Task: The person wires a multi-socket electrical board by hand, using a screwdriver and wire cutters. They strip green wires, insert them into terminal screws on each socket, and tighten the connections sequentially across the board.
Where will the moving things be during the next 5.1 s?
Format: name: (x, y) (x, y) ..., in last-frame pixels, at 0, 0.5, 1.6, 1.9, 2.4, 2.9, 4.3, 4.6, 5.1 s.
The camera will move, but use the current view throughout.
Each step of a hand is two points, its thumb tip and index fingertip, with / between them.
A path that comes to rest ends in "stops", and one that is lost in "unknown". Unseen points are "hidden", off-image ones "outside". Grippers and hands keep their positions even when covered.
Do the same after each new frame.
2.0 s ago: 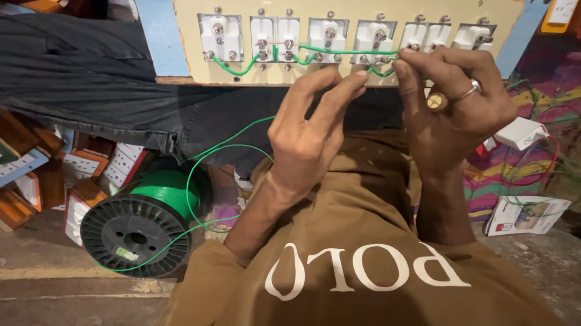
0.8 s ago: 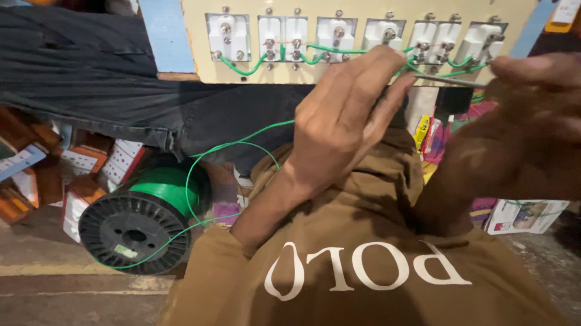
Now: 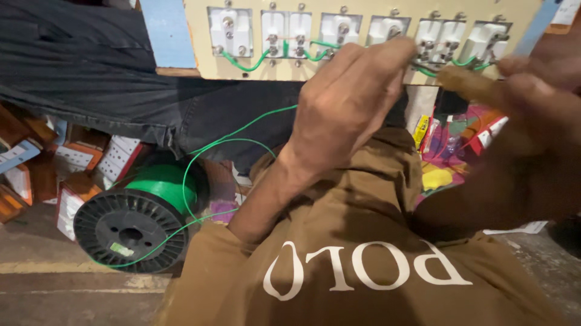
amber-handled screwdriver: (465, 81) (475, 76) (454, 100) (495, 75) (567, 31) outside stops
blue-handled wire cutters: hidden hidden hidden hidden outside outside (374, 135) (363, 150) (438, 108)
long green wire: (238, 132) (236, 126) (235, 115) (235, 115) (223, 139) (195, 161) (221, 148) (224, 151) (244, 143)
left hand: (395, 71)/(406, 44) (408, 65)/(388, 28) (415, 88)/(412, 65) (442, 76)/(436, 68) (394, 87)/(387, 58) (325, 102)/(334, 86) (349, 145)/(335, 134) (363, 100)/(327, 131) (389, 71)/(379, 72)
right hand: (500, 123)/(528, 95) (560, 84)/(532, 66) (502, 117)/(494, 89) (489, 117)/(488, 86) (570, 78)/(569, 37) unknown

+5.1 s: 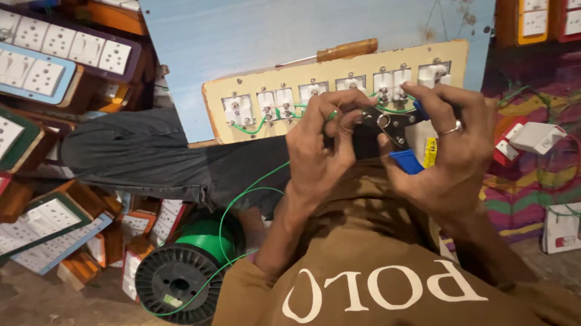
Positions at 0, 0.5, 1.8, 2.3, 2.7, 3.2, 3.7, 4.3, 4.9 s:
amber-handled screwdriver: (331, 53) (331, 53) (388, 91) (347, 117) (352, 123) (408, 122) (373, 131) (368, 130) (372, 126)
blue-handled wire cutters: (398, 129) (419, 124) outside stops
long green wire: (251, 186) (260, 178) (237, 176) (234, 180) (227, 183) (237, 181) (235, 184) (233, 196) (237, 187)
left hand: (353, 109)/(342, 111) (405, 126)/(365, 100) (331, 116)/(308, 130) (331, 112)/(306, 130) (328, 111)/(315, 106) (331, 109)/(308, 119) (325, 119)/(301, 138) (301, 130)/(295, 112) (307, 136)/(312, 117)
right hand: (385, 134)/(411, 84) (405, 138)/(414, 93) (414, 90)/(443, 57) (330, 158)/(348, 123) (363, 127)/(359, 115) (364, 127)/(375, 105) (348, 111)/(356, 106) (340, 112)/(345, 103) (338, 105)/(347, 98)

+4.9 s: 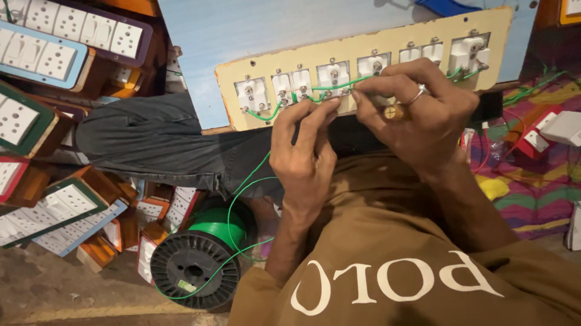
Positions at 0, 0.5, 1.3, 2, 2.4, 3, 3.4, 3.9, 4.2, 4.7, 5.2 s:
amber-handled screwdriver: (393, 112) (395, 108) (406, 60) (391, 93) (386, 91) (395, 112) (374, 116) (387, 126) (395, 131) (351, 11) (326, 37)
long green wire: (250, 175) (245, 185) (250, 182) (246, 176) (245, 177) (244, 184) (247, 179) (239, 172) (210, 210) (243, 172) (268, 118)
left hand: (323, 123)/(330, 102) (323, 125)/(334, 95) (355, 105)/(335, 92) (358, 99)/(324, 88) (356, 99)/(324, 92) (350, 103)/(331, 82) (347, 105)/(339, 76) (378, 110)/(356, 98) (382, 107)/(410, 94) (316, 135)/(296, 136) (260, 120)/(245, 112)
right hand: (357, 89)/(369, 81) (358, 90)/(370, 83) (391, 69)/(402, 18) (375, 101)/(410, 87) (363, 92)/(399, 72) (367, 111)/(365, 99) (356, 129)/(356, 118) (388, 124)/(377, 114) (366, 135)/(394, 100) (417, 13)/outside outside

